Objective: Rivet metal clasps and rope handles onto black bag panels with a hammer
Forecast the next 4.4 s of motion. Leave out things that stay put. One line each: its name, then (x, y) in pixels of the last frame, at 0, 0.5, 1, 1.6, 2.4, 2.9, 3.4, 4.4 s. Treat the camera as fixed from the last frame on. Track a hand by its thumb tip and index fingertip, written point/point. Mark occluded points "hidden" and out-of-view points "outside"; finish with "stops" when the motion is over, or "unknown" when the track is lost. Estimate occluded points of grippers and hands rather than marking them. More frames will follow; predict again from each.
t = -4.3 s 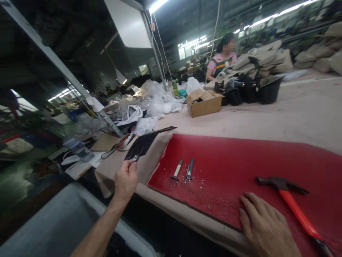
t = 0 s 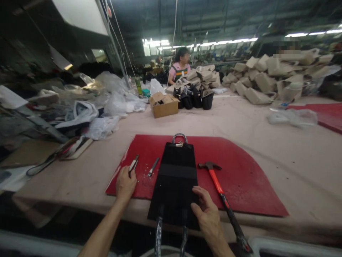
black bag panel with rope handles: (175, 182) (172, 190) (171, 188) (171, 188) (172, 185) (172, 183) (172, 182) (174, 180)
left hand: (133, 170)/(133, 168) (122, 196)/(122, 195) (153, 219)/(158, 213) (155, 223)/(157, 217) (154, 217)/(156, 210) (154, 214)/(156, 203) (153, 211)/(157, 223) (165, 225)/(168, 233)
right hand: (194, 202)/(193, 191) (188, 219)/(188, 209) (188, 218)/(190, 208) (191, 214)/(198, 208) (183, 214)/(180, 209) (182, 217)/(177, 207) (181, 215)/(177, 207) (183, 213)/(179, 205)

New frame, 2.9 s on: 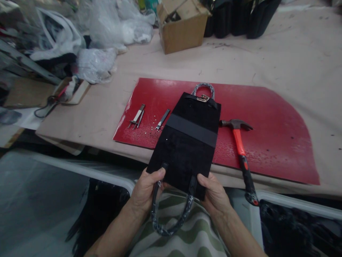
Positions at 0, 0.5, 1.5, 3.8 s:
left hand: (166, 169)/(167, 157) (164, 166)/(169, 176) (178, 179)/(179, 184) (184, 175)/(187, 186)
right hand: (197, 176)/(190, 164) (196, 173)/(191, 163) (199, 172)/(192, 162) (199, 168)/(196, 166)

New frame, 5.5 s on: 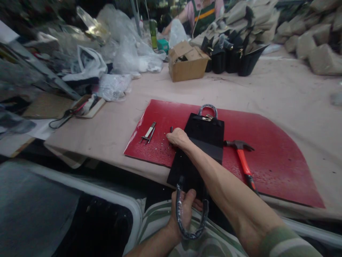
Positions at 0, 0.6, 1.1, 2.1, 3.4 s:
dark narrow two-prong chisel: (172, 131) (219, 167) (222, 176) (218, 179) (219, 182)
right hand: (168, 135)/(170, 138) (215, 169)/(216, 167) (218, 170)/(213, 175) (217, 175)/(214, 179) (215, 177)/(213, 181)

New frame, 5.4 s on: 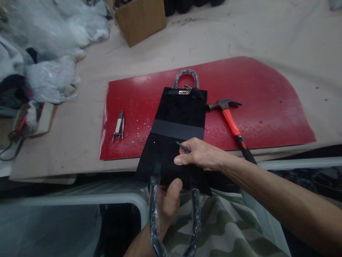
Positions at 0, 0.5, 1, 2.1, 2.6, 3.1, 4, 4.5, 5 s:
black bag panel with rope handles: (177, 137) (176, 140) (178, 134) (175, 123) (173, 123) (170, 122) (162, 129) (162, 127) (167, 128)
dark narrow two-prong chisel: (185, 148) (184, 153) (180, 145) (162, 140) (159, 136) (156, 134) (150, 138) stops
right hand: (173, 162)/(186, 158) (174, 172)/(186, 164) (168, 160)/(181, 155) (151, 149)/(164, 153) (148, 145)/(162, 147) (145, 144)/(160, 145) (139, 150)/(155, 149) (140, 149)/(157, 148) (143, 149)/(156, 149)

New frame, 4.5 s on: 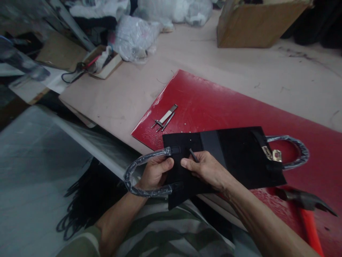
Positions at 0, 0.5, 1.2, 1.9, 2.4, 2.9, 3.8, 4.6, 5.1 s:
dark narrow two-prong chisel: (194, 156) (194, 157) (193, 156) (192, 157) (194, 157) (206, 166) (201, 160) (205, 164) (204, 165)
left hand: (176, 160)/(182, 153) (168, 160)/(174, 155) (168, 158)/(171, 155) (171, 165)/(175, 165) (173, 175)/(178, 169) (172, 169)/(174, 170) unknown
right hand: (179, 161)/(191, 169) (180, 161)/(190, 168) (179, 162)/(188, 168) (180, 163)/(189, 168) (181, 165)/(189, 169) (208, 148)/(197, 153) (202, 156)/(200, 153) (203, 151)/(202, 156) (197, 148)/(200, 156)

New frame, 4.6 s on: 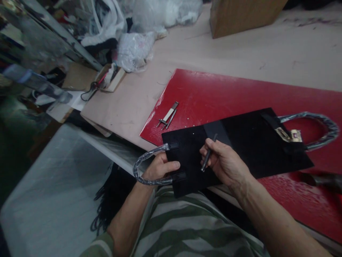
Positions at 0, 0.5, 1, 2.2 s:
black bag panel with rope handles: (227, 148) (229, 148) (235, 153) (192, 196)
dark narrow two-prong chisel: (209, 153) (210, 154) (225, 159) (154, 151)
left hand: (181, 166)/(187, 159) (185, 171)/(180, 173) (192, 172)/(196, 167) (125, 203)/(151, 156)
right hand: (204, 139)/(207, 146) (200, 139)/(205, 146) (211, 141)/(213, 150) (138, 188)/(136, 144)

